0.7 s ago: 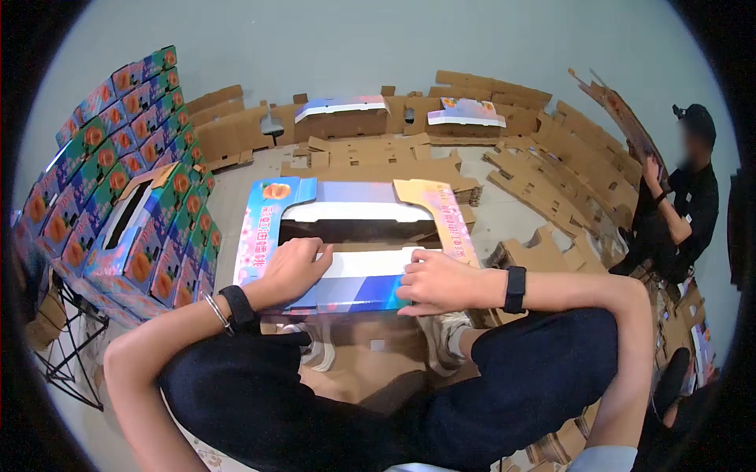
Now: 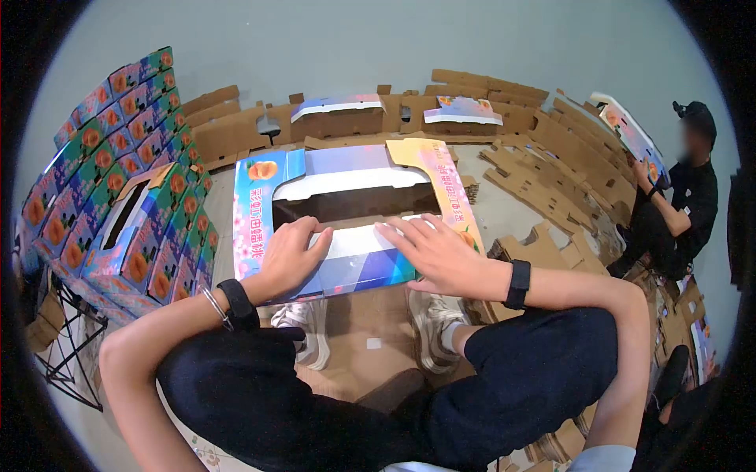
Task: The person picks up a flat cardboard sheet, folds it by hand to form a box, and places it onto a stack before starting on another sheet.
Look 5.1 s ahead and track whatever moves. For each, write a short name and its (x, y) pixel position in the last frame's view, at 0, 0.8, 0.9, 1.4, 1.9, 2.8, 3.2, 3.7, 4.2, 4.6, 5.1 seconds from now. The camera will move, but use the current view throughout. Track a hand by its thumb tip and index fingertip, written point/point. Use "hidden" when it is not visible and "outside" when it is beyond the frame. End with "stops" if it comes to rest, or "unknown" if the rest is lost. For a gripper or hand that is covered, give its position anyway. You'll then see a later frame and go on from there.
colorful peach-print cardboard box: (354, 221) (351, 279) (350, 275) (361, 286) (356, 277) (359, 211) (344, 210) (337, 208) (348, 228) (363, 242) (322, 257)
left hand: (331, 234)/(318, 239) (341, 244)/(326, 267) (344, 245)/(328, 267) (354, 262)/(340, 278) (343, 247)/(332, 273) (362, 248)/(350, 247) (367, 241)/(350, 245) (370, 233)/(363, 235) (346, 227)/(357, 225) (357, 283)/(346, 277) (330, 277)/(295, 282)
right hand: (412, 283)/(386, 225) (365, 311)/(354, 277) (358, 297)/(356, 279) (342, 288)/(355, 303) (347, 275)/(352, 296) (355, 301)/(339, 289) (360, 292)/(321, 277) (380, 277)/(376, 265) (364, 274)/(392, 260) (385, 274)/(411, 265) (388, 321)/(367, 293)

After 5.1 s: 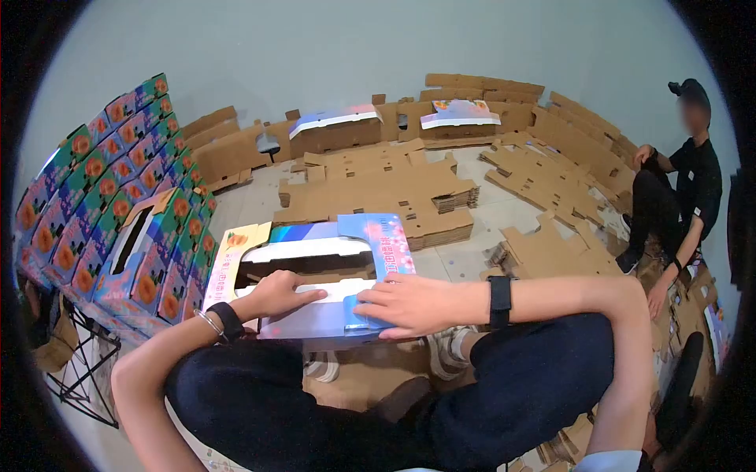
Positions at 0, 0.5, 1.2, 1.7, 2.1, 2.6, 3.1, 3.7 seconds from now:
colorful peach-print cardboard box: (317, 277) (318, 268) (332, 252) (335, 244) (342, 225) (357, 272) (367, 275) (390, 173)
left hand: (326, 295)/(295, 301) (327, 289)/(301, 292) (342, 282)/(318, 282) (325, 281)/(307, 279) (336, 254)/(314, 267) (340, 268)/(324, 287) (354, 281)/(343, 290) (364, 208)/(355, 200)
right hand: (383, 336)/(360, 310) (394, 326)/(360, 304) (393, 299)/(389, 296) (416, 290)/(418, 284) (348, 326)/(338, 302) (329, 310)/(355, 324) (390, 238)/(395, 228) (425, 176)/(433, 178)

